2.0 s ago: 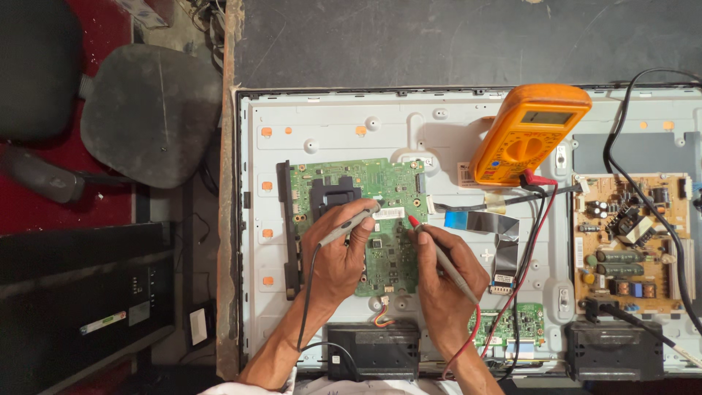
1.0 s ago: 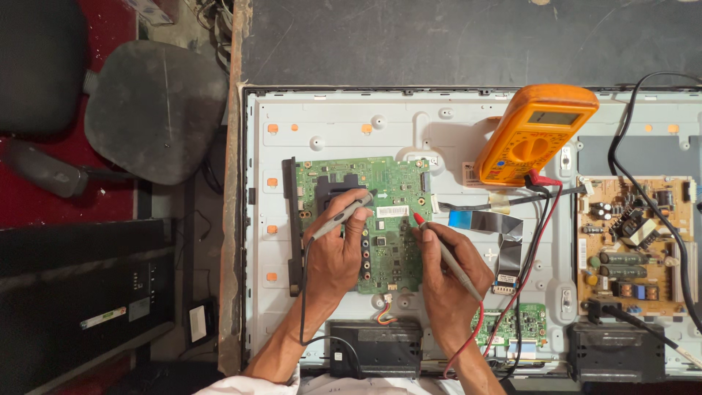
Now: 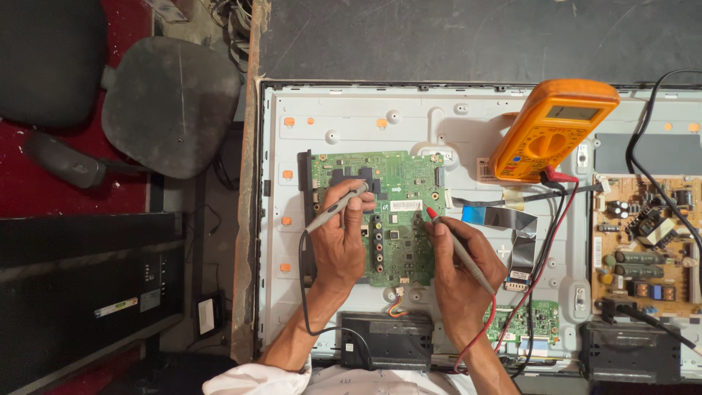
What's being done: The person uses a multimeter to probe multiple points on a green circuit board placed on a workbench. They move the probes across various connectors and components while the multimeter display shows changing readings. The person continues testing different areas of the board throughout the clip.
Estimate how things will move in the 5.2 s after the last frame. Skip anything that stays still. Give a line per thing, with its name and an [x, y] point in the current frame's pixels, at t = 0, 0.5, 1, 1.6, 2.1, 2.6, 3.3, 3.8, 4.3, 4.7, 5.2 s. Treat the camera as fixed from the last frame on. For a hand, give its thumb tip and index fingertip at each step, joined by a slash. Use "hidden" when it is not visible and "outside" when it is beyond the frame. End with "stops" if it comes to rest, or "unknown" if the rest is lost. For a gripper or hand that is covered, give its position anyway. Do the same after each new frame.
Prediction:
grey multimeter probe with black lead: [335, 208] [339, 213] [348, 197] [368, 172] [361, 144] [372, 143] [375, 144] stops
red-tipped multimeter probe with red lead: [460, 251] [459, 251] [446, 245] [427, 224] [428, 222] [424, 221] [425, 222] [424, 221] [424, 219] [427, 214] [424, 221]
left hand: [355, 197]/[362, 184] [357, 200]/[361, 184] [370, 188]/[373, 176] [385, 168]/[382, 165] [382, 151]/[376, 153] [384, 156]/[379, 160] [382, 161]/[380, 163] [384, 166]/[379, 161] stops
right hand: [441, 227]/[441, 221] [439, 228]/[441, 221] [426, 224]/[431, 215] [405, 208]/[408, 193] [406, 205]/[410, 193] [403, 204]/[406, 193] [403, 206]/[405, 192] [402, 203]/[405, 192] [402, 202]/[405, 191] [409, 197]/[411, 186] [403, 202]/[406, 191]

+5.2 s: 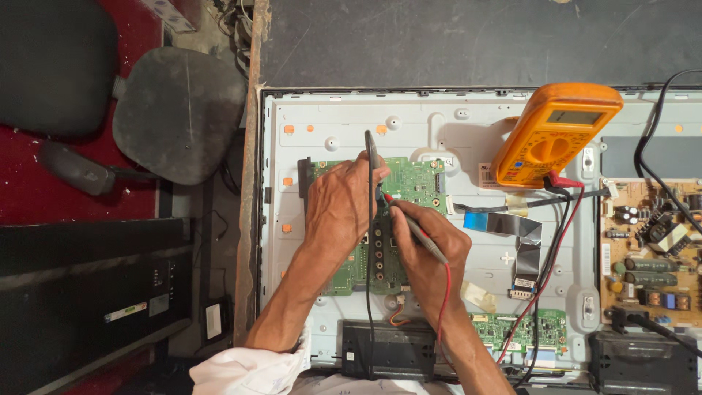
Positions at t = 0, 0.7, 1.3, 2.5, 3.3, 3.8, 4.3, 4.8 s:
grey multimeter probe with black lead: [372, 150] [373, 151] [377, 151] [359, 191] [331, 189] [267, 257] stops
red-tipped multimeter probe with red lead: [418, 230] [417, 229] [415, 231] [432, 212] [428, 215] [435, 256] [423, 266] [421, 267]
left hand: [379, 177]/[373, 167] [379, 176]/[373, 167] [378, 178]/[376, 169] [371, 195]/[377, 194] [356, 189]/[366, 183] [282, 246]/[294, 228] [283, 246]/[295, 226] [283, 247]/[300, 225]
right hand: [396, 211]/[399, 200] [396, 210]/[398, 200] [394, 212]/[396, 201] [404, 198]/[405, 193] [405, 201]/[406, 196] [417, 239]/[422, 224] [405, 249]/[410, 233] [404, 249]/[409, 233]

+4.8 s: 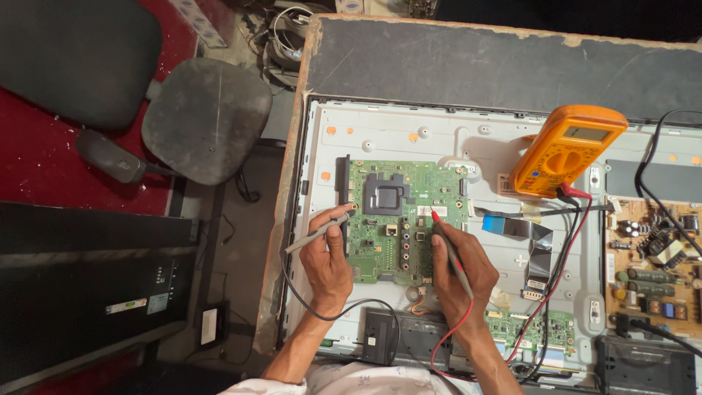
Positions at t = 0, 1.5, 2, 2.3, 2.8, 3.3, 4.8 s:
grey multimeter probe with black lead: [317, 233] [341, 175] stops
red-tipped multimeter probe with red lead: [452, 255] [407, 198] [406, 196] [406, 198] [408, 197] [407, 197] [399, 195]
left hand: [334, 224]/[345, 210] [358, 168]/[361, 160] stops
right hand: [437, 238]/[442, 224] [390, 185]/[391, 171] [388, 186]/[391, 170] [388, 186]/[391, 171] [389, 184]/[391, 171] [390, 185]/[392, 171] [381, 182]/[386, 168]

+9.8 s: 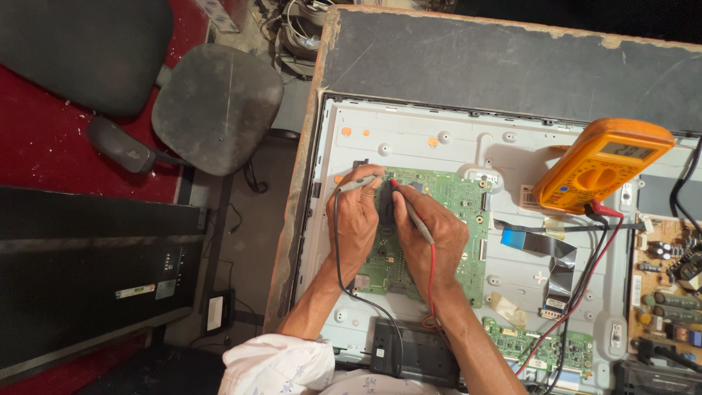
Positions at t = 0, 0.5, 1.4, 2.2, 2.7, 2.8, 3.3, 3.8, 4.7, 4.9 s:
grey multimeter probe with black lead: [356, 183] [357, 183] [357, 183] [360, 189] [349, 189] [348, 190] [349, 193] [349, 195] [342, 201] [341, 202]
red-tipped multimeter probe with red lead: [412, 214] [412, 215] [413, 215] [424, 223] stops
left hand: [376, 177]/[380, 172] [376, 178]/[379, 173] [376, 180]/[379, 173] [379, 183]/[387, 178] [372, 178]/[378, 170] [371, 180]/[377, 171] [373, 181]/[378, 174] [371, 182]/[377, 173] [364, 184]/[369, 170] [364, 185]/[369, 171]
right hand: [397, 195]/[400, 186] [397, 197]/[401, 186] [397, 197]/[403, 187] [408, 204]/[412, 192] stops

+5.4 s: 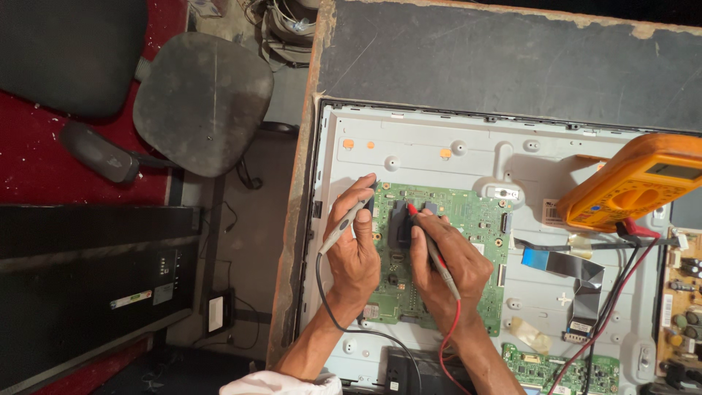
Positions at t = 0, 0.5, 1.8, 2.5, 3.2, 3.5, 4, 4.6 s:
grey multimeter probe with black lead: [343, 226] [344, 224] [354, 215] [354, 215] [357, 213] stops
red-tipped multimeter probe with red lead: [434, 252] [433, 252] [425, 240] stops
left hand: [365, 209]/[371, 193] [366, 208]/[371, 190] [374, 203]/[375, 193] stops
right hand: [418, 226]/[420, 217] [419, 227]/[419, 217] [405, 221]/[409, 206] stops

